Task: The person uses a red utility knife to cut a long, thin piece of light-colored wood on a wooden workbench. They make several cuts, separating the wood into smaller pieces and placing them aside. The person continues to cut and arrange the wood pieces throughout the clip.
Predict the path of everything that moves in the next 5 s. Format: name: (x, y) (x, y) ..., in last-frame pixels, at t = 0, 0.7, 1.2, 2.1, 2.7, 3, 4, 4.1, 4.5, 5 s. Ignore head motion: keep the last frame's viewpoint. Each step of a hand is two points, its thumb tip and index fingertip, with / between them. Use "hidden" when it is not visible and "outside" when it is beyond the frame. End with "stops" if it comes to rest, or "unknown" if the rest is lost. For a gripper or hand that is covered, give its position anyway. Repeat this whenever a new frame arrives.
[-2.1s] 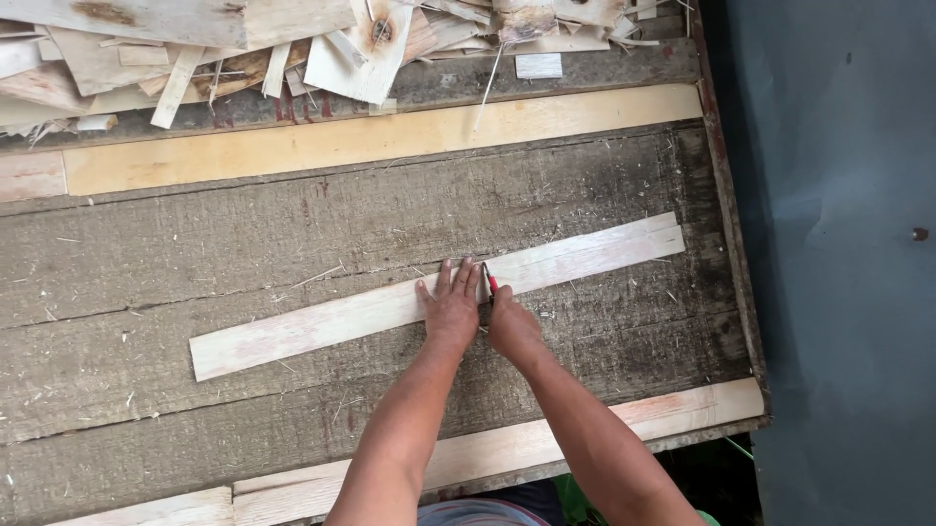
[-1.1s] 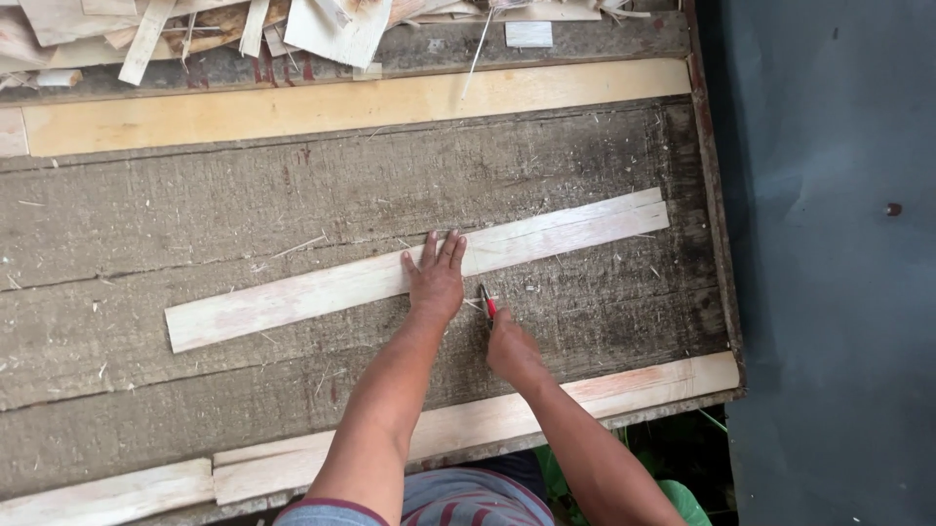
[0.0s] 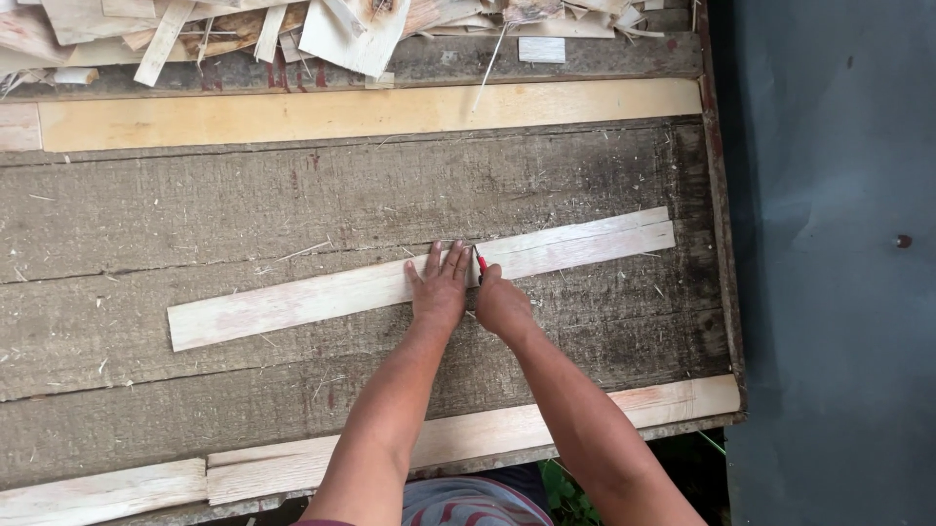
red utility knife: (481, 264) (490, 306) (494, 309) (484, 262) (487, 283) (489, 303) (509, 311) (516, 307) (517, 319) (485, 297)
long thin wood strip: (336, 295) (336, 295) (336, 295) (336, 295) (336, 295) (336, 295) (338, 323) (338, 322) (341, 310) (339, 306)
left hand: (453, 286)/(467, 253) (454, 289)/(466, 251) (453, 288)/(467, 251) (455, 289)/(463, 250) (451, 290)/(461, 252) (452, 288)/(462, 250) (450, 306)/(449, 294) (446, 301)/(449, 296) (446, 316)/(433, 305) (397, 301)/(404, 315)
right hand: (485, 299)/(487, 291) (493, 346)/(497, 334) (499, 342)/(501, 339) (485, 288)/(487, 287) (491, 322)/(491, 315) (493, 342)/(497, 330) (490, 318)/(502, 321) (494, 311)/(504, 312) (495, 322)/(506, 325) (474, 315)/(494, 286)

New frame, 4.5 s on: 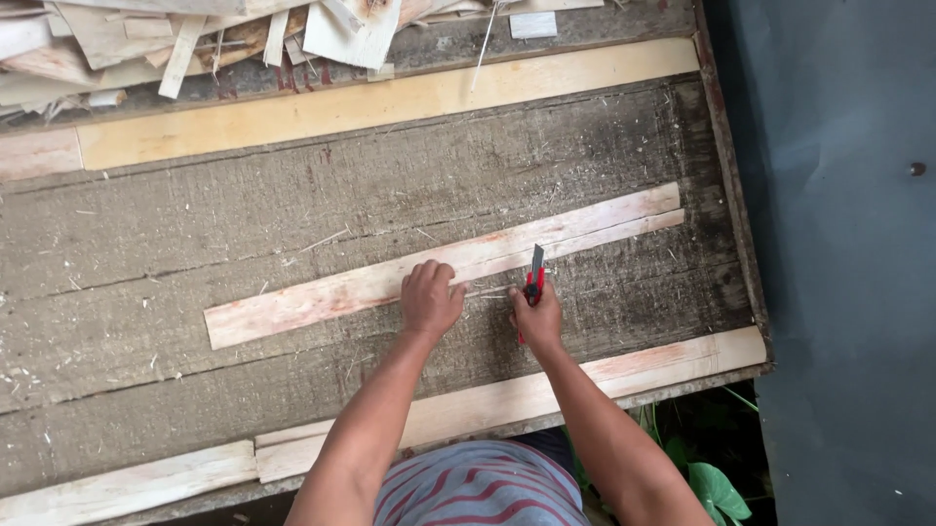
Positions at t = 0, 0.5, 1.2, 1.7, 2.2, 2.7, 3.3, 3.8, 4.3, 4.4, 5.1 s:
red utility knife: (534, 286) (500, 266) (502, 266) (500, 269) (498, 262) (496, 263) (502, 291) (509, 292) (502, 286) stops
long thin wood strip: (366, 288) (364, 287) (356, 295) (339, 295) (322, 302) (332, 303) (342, 307) (319, 296) (322, 296) stops
left hand: (465, 289)/(451, 279) (417, 280)/(425, 293) (409, 277)/(410, 287) (456, 261)/(435, 260) (462, 247)/(442, 250) (467, 242)/(445, 240) (471, 242)/(456, 239) (462, 268)/(438, 270) (467, 270)/(447, 270) (466, 272)/(448, 271) (471, 262)/(478, 280)
right hand: (512, 290)/(523, 293) (492, 283)/(508, 255) (495, 285)/(510, 255) (488, 287)/(506, 258) (490, 278)/(504, 249) (490, 281)/(504, 253) (501, 317)/(514, 286) (506, 315)/(516, 287) (502, 307)/(511, 280) stops

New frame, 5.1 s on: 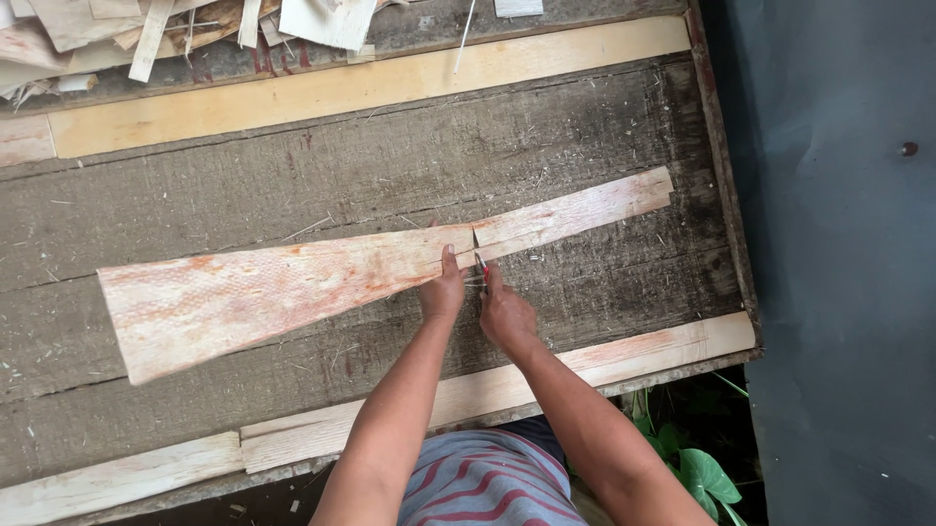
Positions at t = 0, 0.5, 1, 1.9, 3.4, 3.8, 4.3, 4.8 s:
red utility knife: (483, 272) (503, 295) (500, 266) (555, 262) (506, 268) (509, 291) (567, 338) (661, 334)
long thin wood strip: (307, 283) (290, 266) (316, 274) (343, 301) (336, 302) (333, 313) (420, 256) (587, 194)
left hand: (454, 248)/(463, 266) (429, 252)/(411, 256) (420, 261)/(415, 261) (519, 279)/(516, 229) (415, 309)/(405, 270) (415, 295)/(420, 284) (495, 288)/(501, 283) (644, 260)/(645, 260)
right hand: (481, 297)/(490, 268) (489, 313)/(500, 302) (476, 264)/(488, 260) (534, 253)/(543, 255) (488, 277)/(497, 277) (490, 298)/(499, 296) (545, 341)/(553, 335) (637, 330)/(644, 329)

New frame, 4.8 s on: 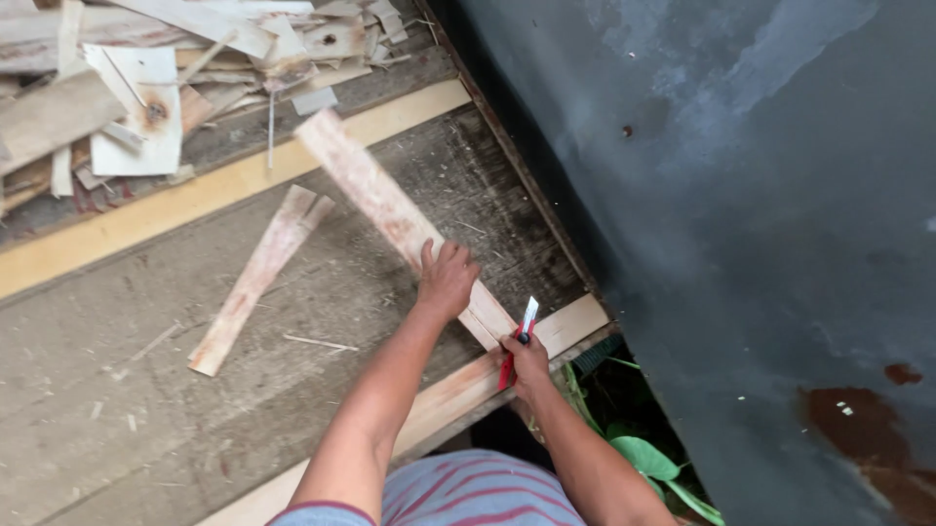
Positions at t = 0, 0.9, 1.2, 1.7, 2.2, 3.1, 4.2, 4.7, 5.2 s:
red utility knife: (522, 336) (557, 285) (571, 285) (587, 285) (591, 279) (597, 282) (600, 280) (604, 279) (591, 276)
long thin wood strip: (409, 234) (472, 219) (497, 217) (514, 209) (519, 200) stops
left hand: (471, 275)/(474, 274) (492, 275)/(476, 275) (508, 276)/(497, 270) (527, 271)/(518, 263) (533, 263)/(520, 252) (536, 266)/(522, 259) (537, 263)/(518, 257) (536, 268)/(522, 258) (568, 305)/(555, 291)
right hand: (500, 338)/(508, 336) (547, 293)/(550, 292) (562, 293)/(563, 291) (574, 291)/(576, 287) (583, 283)/(585, 278) (587, 285)/(591, 279) (587, 285)/(592, 279) (590, 286)/(595, 278) (583, 279)/(587, 274)

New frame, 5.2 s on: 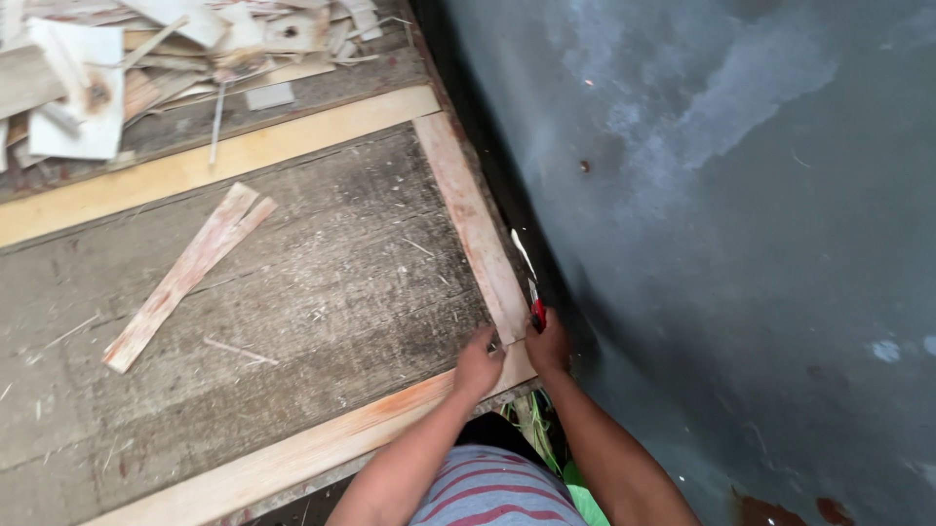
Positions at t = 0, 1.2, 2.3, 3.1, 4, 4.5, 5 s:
red utility knife: (538, 316) (283, 379) (240, 325) (183, 333) (162, 335) (123, 347) (62, 279)
split wood offcut: (187, 273) (187, 273) (207, 254) (227, 282) (196, 269) (172, 271) (143, 200)
left hand: (503, 346)/(496, 327) (204, 465)/(202, 446) (131, 342)/(104, 314) (100, 362)/(106, 351) (104, 354)/(116, 363) (115, 365)/(121, 365) (10, 289)/(28, 270)
right hand: (528, 318)/(535, 312) (273, 399)/(285, 386) (221, 333)/(233, 331) (161, 335)/(178, 335) (135, 352)/(163, 343) (93, 359)/(118, 347) (21, 284)/(54, 272)

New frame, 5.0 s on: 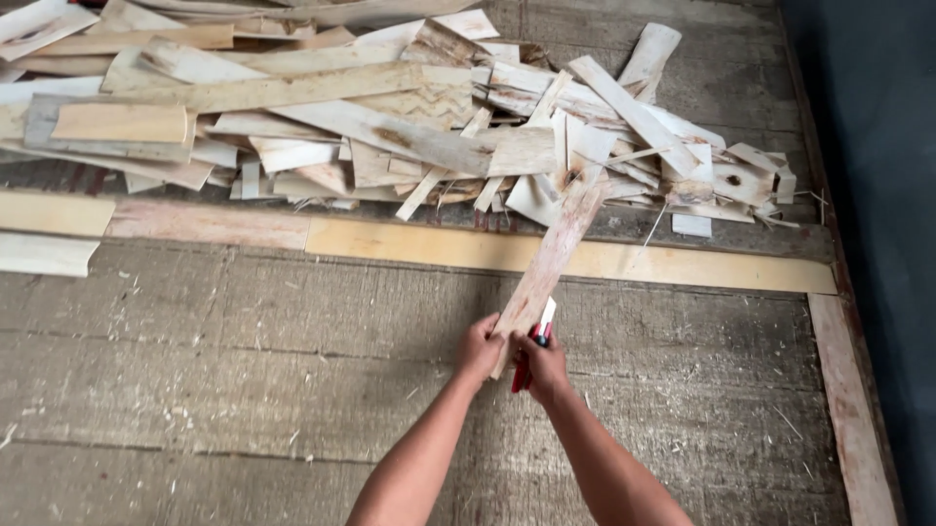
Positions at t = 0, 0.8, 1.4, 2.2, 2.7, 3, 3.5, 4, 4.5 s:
red utility knife: (537, 342) (526, 185) (558, 290) (587, 357) (599, 387) (603, 406) (581, 410) (570, 460) (557, 492)
split wood offcut: (547, 270) (542, 174) stops
short wide pale wood piece: (522, 150) (511, 157) (476, 289) (470, 380) (468, 382) (457, 379) (458, 388) (445, 428) (425, 463)
left hand: (505, 337)/(502, 317) (464, 191)/(450, 180) (478, 308)/(472, 292) (401, 379)/(388, 352) (332, 389)/(343, 380) (288, 417)/(305, 401) (310, 404)/(332, 399) (298, 445)/(312, 440) (288, 516)/(287, 494)
right hand: (509, 334)/(524, 329) (510, 186)/(518, 172) (536, 294)/(544, 289) (565, 361)/(576, 357) (576, 389)/(582, 382) (582, 404)/(590, 397) (564, 412)/(572, 405) (551, 465)/(560, 459) (538, 498)/(547, 492)

